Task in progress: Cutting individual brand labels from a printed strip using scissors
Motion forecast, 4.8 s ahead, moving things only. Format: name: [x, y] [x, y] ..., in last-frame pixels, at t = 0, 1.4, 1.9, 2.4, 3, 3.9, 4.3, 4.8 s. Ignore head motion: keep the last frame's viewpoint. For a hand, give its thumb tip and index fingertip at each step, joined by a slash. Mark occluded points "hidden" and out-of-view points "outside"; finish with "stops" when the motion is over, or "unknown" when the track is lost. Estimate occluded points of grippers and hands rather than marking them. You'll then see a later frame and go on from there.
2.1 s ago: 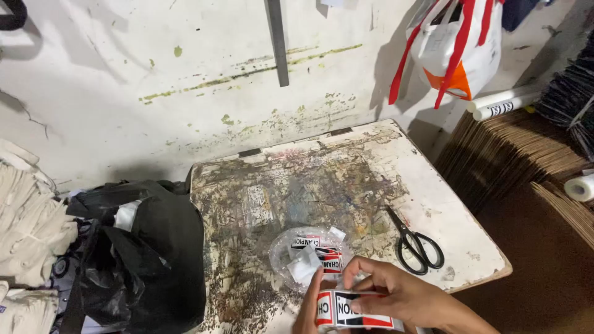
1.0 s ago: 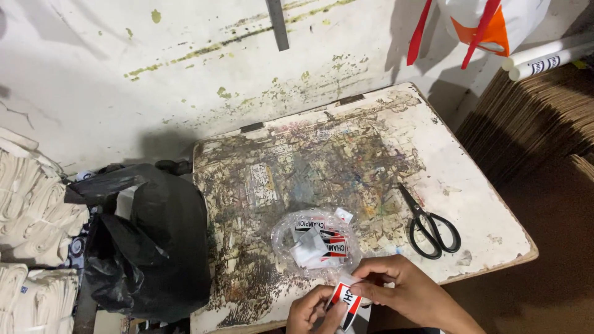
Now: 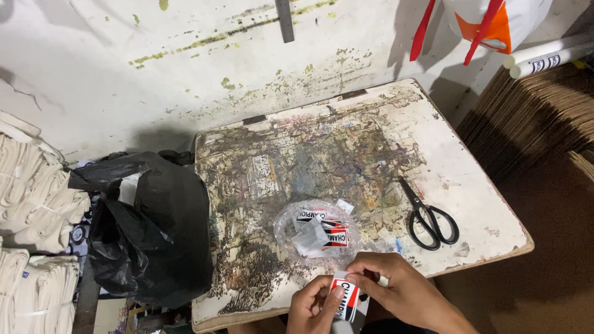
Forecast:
printed Champion label strip: [345, 299] [326, 290] [320, 282] [322, 279] [329, 285] [356, 280] [340, 287] [344, 288]
black scissors: [423, 213] [424, 214] [388, 320] [379, 318] [366, 315] [417, 230] [412, 218] [412, 218]
left hand: [342, 289]/[347, 293] [331, 280]/[335, 298] [325, 277]/[330, 290] [329, 273]/[334, 286] [337, 279]/[341, 293] [365, 272]/[362, 291] [349, 277]/[351, 295] [350, 279]/[355, 297]
right hand: [346, 279]/[347, 280] [431, 243]/[438, 226] [394, 333]/[386, 319] unknown

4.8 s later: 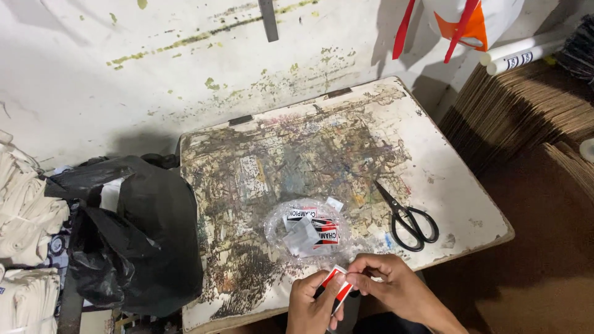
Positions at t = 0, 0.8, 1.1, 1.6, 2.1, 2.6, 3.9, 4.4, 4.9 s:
printed Champion label strip: [337, 285] [315, 265] [321, 257] [320, 258] [318, 276] [322, 273] [303, 264] [299, 253] [300, 264]
black scissors: [401, 214] [401, 214] [401, 214] [401, 214] [401, 214] [401, 214] [403, 214] [366, 296] [337, 298]
left hand: [342, 276]/[348, 293] [304, 278]/[311, 287] [306, 269]/[313, 278] [331, 274]/[316, 248] [324, 283]/[346, 294] [314, 285]/[329, 289] [297, 269]/[301, 272] [291, 258]/[297, 262] [296, 267]/[302, 268]
right hand: [346, 278]/[351, 285] [343, 238]/[343, 243] [349, 230]/[348, 236] [327, 250]/[327, 260] [336, 268]/[323, 251] [338, 243]/[340, 259] [412, 240]/[420, 224] [381, 307]/[375, 307] [346, 317]/[334, 314]

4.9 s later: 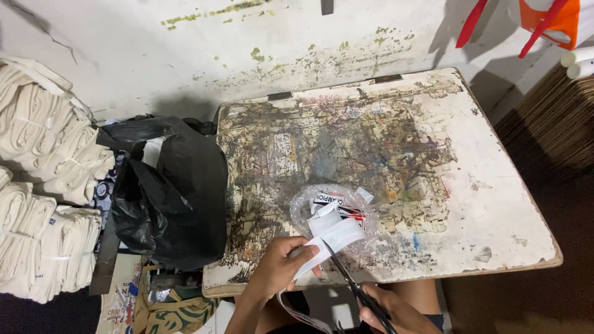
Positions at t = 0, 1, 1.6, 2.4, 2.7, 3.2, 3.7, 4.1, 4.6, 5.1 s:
printed Champion label strip: [321, 248] [323, 247] [323, 244] [327, 235] [325, 254] [335, 267] [326, 252] [327, 256] stops
black scissors: [355, 288] [355, 287] [357, 288] [356, 268] [357, 243] [378, 229] [382, 296] [358, 310] [354, 300] [355, 298]
left hand: [317, 249]/[322, 252] [318, 249]/[322, 250] [319, 249]/[324, 249] [325, 240]/[330, 243] [330, 248]/[336, 250] [326, 272]/[324, 283] [315, 257]/[320, 263] [314, 260]/[320, 265] [319, 262]/[324, 268] [321, 262]/[324, 271]
right hand: [360, 308]/[347, 302] [355, 302]/[356, 309] [352, 299]/[373, 304] [352, 283]/[366, 288] [346, 269]/[356, 273] [363, 247]/[367, 255] [386, 330]/[383, 328] outside [358, 322]/[362, 325] [359, 323]/[368, 327]

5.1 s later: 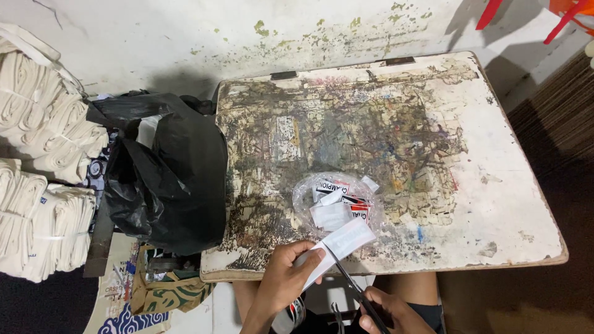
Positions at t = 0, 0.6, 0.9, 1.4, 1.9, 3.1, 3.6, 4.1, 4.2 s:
printed Champion label strip: [334, 249] [340, 253] [337, 250] [327, 254] [331, 268] [325, 240] [327, 244] stops
black scissors: [357, 290] [362, 292] [361, 289] [358, 271] [354, 252] [366, 299] [355, 288] stops
left hand: [324, 253]/[326, 262] [330, 257]/[333, 266] [331, 256]/[333, 268] [334, 246]/[335, 255] [338, 259]/[341, 264] [313, 250]/[319, 251] [315, 255]/[320, 267] stops
right hand: [361, 316]/[369, 319] [359, 305]/[368, 313] [360, 300]/[370, 314] [355, 282]/[376, 294] [343, 271]/[351, 277] [366, 322]/[373, 322] [357, 309]/[362, 311] [358, 305]/[361, 311] [357, 303]/[355, 307]

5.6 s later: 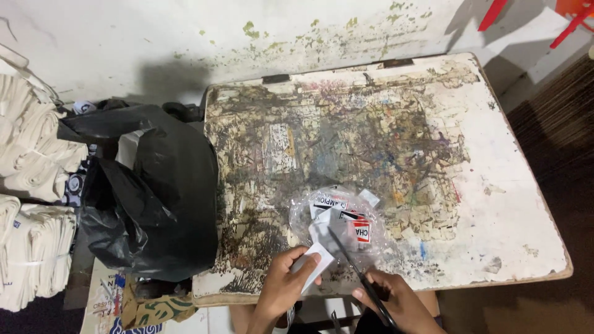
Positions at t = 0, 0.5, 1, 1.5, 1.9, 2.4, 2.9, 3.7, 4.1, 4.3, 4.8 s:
printed Champion label strip: [314, 263] [339, 284] [343, 280] [337, 285] [344, 289] [346, 291] [317, 263] [325, 272] [327, 270] stops
black scissors: [362, 278] [384, 251] [405, 249] [397, 254] [400, 256] [391, 259] [392, 285] [357, 314] stops
left hand: [318, 260]/[324, 259] [332, 283]/[333, 290] [324, 284]/[326, 293] [324, 297]/[321, 302] [331, 288]/[328, 299] [330, 297]/[328, 306] [304, 276]/[310, 277] [316, 278]/[318, 286] stops
right hand: [353, 290]/[375, 298] [365, 268]/[379, 296] [382, 263]/[399, 292] [377, 272]/[382, 286] [378, 273]/[382, 282] [368, 277]/[382, 291] [385, 308]/[381, 309] [356, 333]/[358, 333] outside [357, 332]/outside [356, 325]/[360, 324]

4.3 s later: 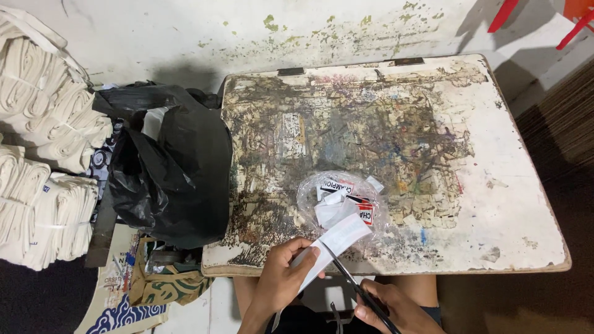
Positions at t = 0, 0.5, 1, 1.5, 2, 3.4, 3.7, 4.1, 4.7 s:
printed Champion label strip: [329, 246] [332, 247] [332, 251] [318, 232] [334, 252] [333, 241] [333, 242] [334, 241] [337, 248]
black scissors: [356, 288] [357, 286] [360, 283] [363, 246] [378, 223] [357, 284] [357, 284] [358, 283] [357, 276]
left hand: [318, 252]/[322, 257] [321, 253]/[324, 260] [328, 254]/[330, 260] [322, 226]/[327, 227] [332, 252]/[336, 250] [321, 253]/[321, 259] [322, 253]/[325, 254] [322, 255]/[323, 260] [330, 257]/[333, 263]
right hand: [354, 304]/[360, 310] [354, 299]/[358, 300] [354, 291]/[361, 299] [353, 251]/[373, 263] [359, 235]/[361, 245] [355, 301]/[358, 305] [355, 300]/[360, 305] [355, 297]/[374, 306] [352, 283]/[368, 296]

